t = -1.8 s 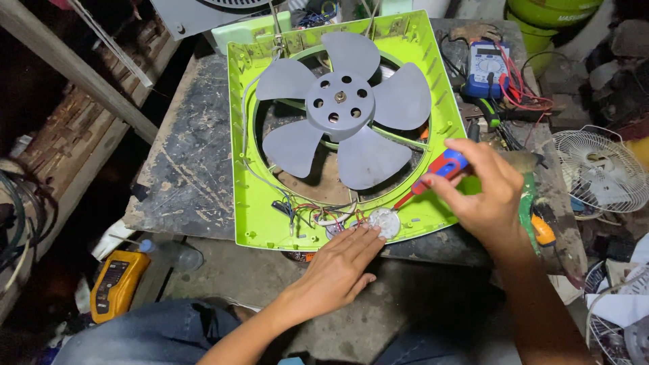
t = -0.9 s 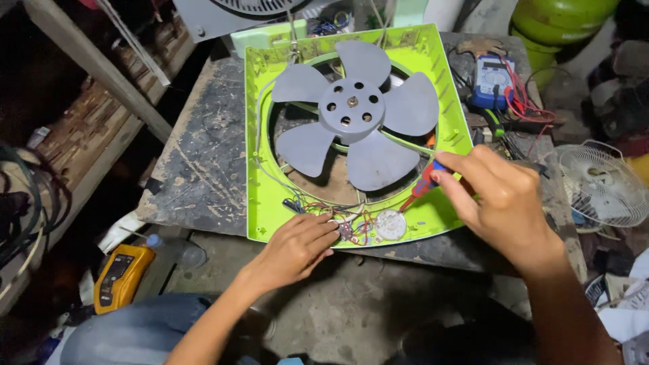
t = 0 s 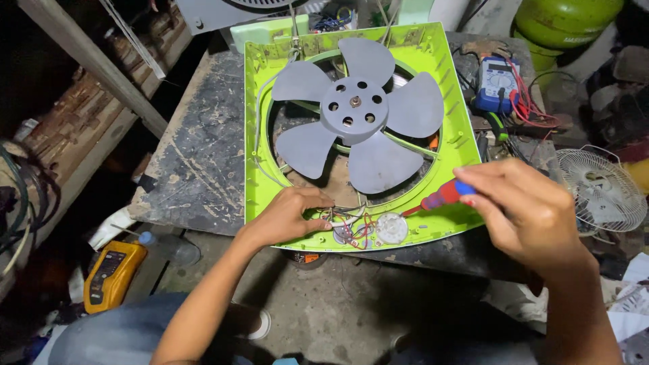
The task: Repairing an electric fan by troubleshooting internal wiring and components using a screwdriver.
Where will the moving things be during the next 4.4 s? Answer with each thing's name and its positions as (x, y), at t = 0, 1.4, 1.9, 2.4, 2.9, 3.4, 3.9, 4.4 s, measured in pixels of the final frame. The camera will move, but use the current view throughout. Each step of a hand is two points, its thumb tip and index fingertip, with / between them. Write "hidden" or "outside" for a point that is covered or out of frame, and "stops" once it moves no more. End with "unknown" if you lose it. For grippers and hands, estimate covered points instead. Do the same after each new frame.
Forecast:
bundle of thin fan wires: (343, 218) (345, 217) (333, 215) (322, 212) (311, 210) stops
left hand: (332, 228)/(332, 205) (336, 227)/(338, 207) (378, 219)/(373, 219) (382, 228)/(393, 213) (438, 324)/(480, 319) (414, 267)/(394, 253) (385, 224)/(394, 213) (384, 224)/(395, 215)
right hand: (466, 192)/(461, 174) (449, 194)/(458, 173) (458, 182)/(468, 170) (447, 181)/(469, 171) (453, 180)/(459, 165) (446, 194)/(471, 184) (466, 185)/(454, 162) (468, 193)/(448, 172)

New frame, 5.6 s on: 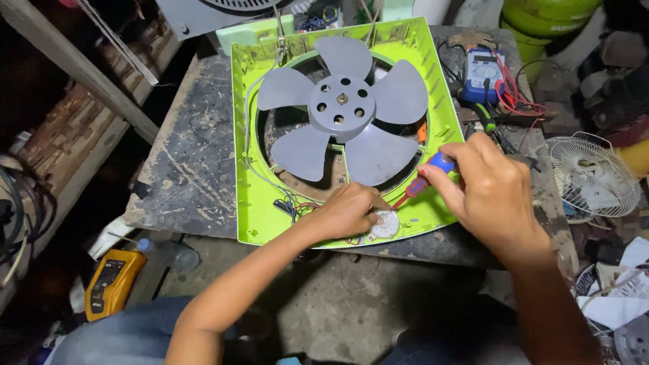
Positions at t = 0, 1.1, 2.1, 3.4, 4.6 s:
red and blue screwdriver: (424, 179) (431, 179) (413, 176) (413, 187) (419, 185)
left hand: (376, 219)/(388, 207) (407, 203)/(421, 193) (363, 254)/(380, 215) stops
right hand: (421, 170)/(445, 156) (433, 169)/(449, 158) (428, 179)/(404, 155) (434, 180)/(415, 156) (436, 176)/(423, 154)

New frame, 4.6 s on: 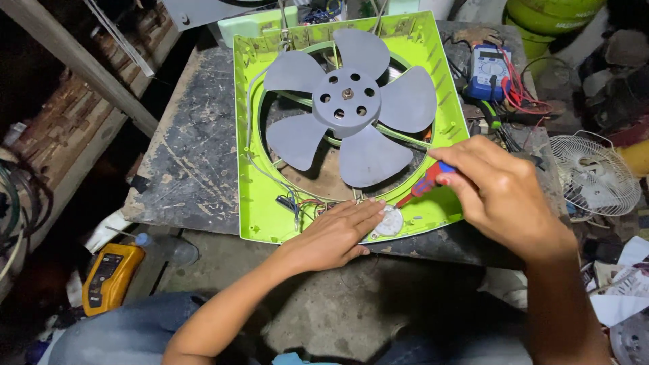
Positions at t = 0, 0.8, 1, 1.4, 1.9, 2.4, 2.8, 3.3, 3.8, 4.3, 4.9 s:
left hand: (367, 251)/(384, 213) (366, 251)/(383, 214) (366, 252)/(383, 213) (365, 251)/(384, 213) (366, 252)/(383, 213) (366, 252)/(384, 213) (364, 252)/(383, 213) (368, 256)/(385, 213) (421, 335)/(461, 291) unknown
right hand: (443, 174)/(431, 151) (414, 172)/(433, 149) (445, 173)/(432, 138) (427, 157)/(470, 165) (438, 163)/(454, 146) (433, 178)/(427, 153) (419, 171)/(467, 165) (435, 171)/(438, 153) (449, 172)/(436, 142) (464, 175)/(433, 147) (434, 184)/(432, 157)

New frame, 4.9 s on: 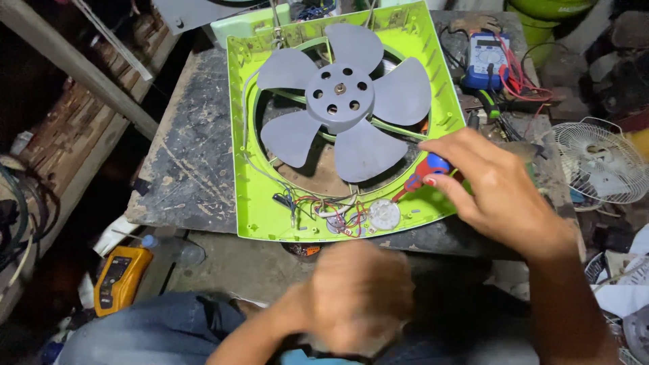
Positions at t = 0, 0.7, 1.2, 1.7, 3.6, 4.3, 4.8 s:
red and blue screwdriver: (420, 177) (427, 177) (430, 177) (422, 175) (428, 168) (404, 196) (412, 196)
left hand: (440, 312)/(445, 287) (370, 247)/(371, 214) (369, 246)/(369, 216) (369, 245)/(369, 218) outside (316, 222)/(314, 191) (318, 205)/(312, 199)
right hand: (427, 175)/(424, 147) (422, 170)/(436, 147) (435, 166)/(444, 148) (422, 175)/(425, 139) (432, 164)/(445, 140) (427, 188)/(433, 176) (437, 184)/(434, 178)

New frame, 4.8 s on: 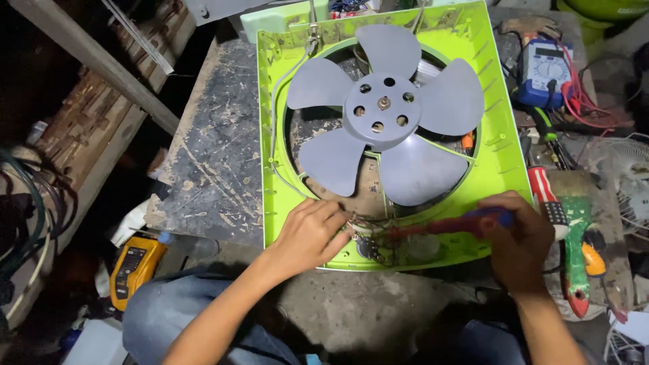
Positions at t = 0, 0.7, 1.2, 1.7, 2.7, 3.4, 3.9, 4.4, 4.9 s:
red and blue screwdriver: (456, 225) (488, 213) (458, 223) (439, 232) (443, 235) (442, 238) (451, 234) (447, 238) (453, 231)
left hand: (354, 229)/(346, 220) (362, 242)/(358, 214) (368, 229)/(360, 224) (351, 251)/(347, 247) (359, 258)/(359, 241) (361, 258)/(360, 243) (357, 249)/(358, 244) (358, 238)/(363, 229) (359, 246)/(359, 241)
right hand: (487, 216)/(482, 208) (532, 206)/(520, 196) (478, 221)/(481, 202) (435, 235)/(460, 220) (447, 235)/(465, 223) (447, 242)/(461, 226) (456, 232)/(467, 218) (453, 233)/(466, 223) (460, 230)/(476, 216)

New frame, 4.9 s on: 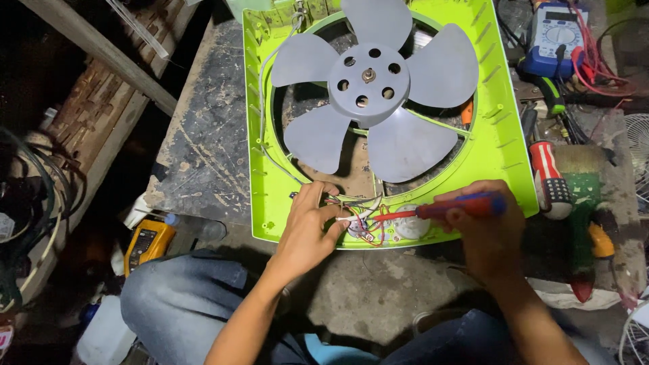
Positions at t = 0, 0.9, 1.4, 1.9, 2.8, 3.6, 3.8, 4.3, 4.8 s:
red and blue screwdriver: (441, 210) (422, 217) (422, 214) (433, 216) (418, 218) (443, 210) (456, 202) stops
bundle of thin fan wires: (351, 210) (352, 207) (348, 212) (344, 212) (346, 198) (349, 204) (349, 208) (350, 205) (354, 211)
left hand: (347, 225)/(346, 220) (342, 215)/(343, 215) (337, 223)/(339, 215) (321, 218)/(327, 200) (342, 199)/(328, 197) (349, 201)/(336, 203) (344, 215)/(340, 202) (340, 197)/(339, 199) (357, 207)/(341, 213)
right hand: (448, 208)/(466, 194) (426, 225)/(446, 208) (439, 217)/(449, 204) (448, 221)/(454, 209) (423, 220)/(439, 214) (463, 205)/(474, 195) (483, 198)/(492, 190) stops

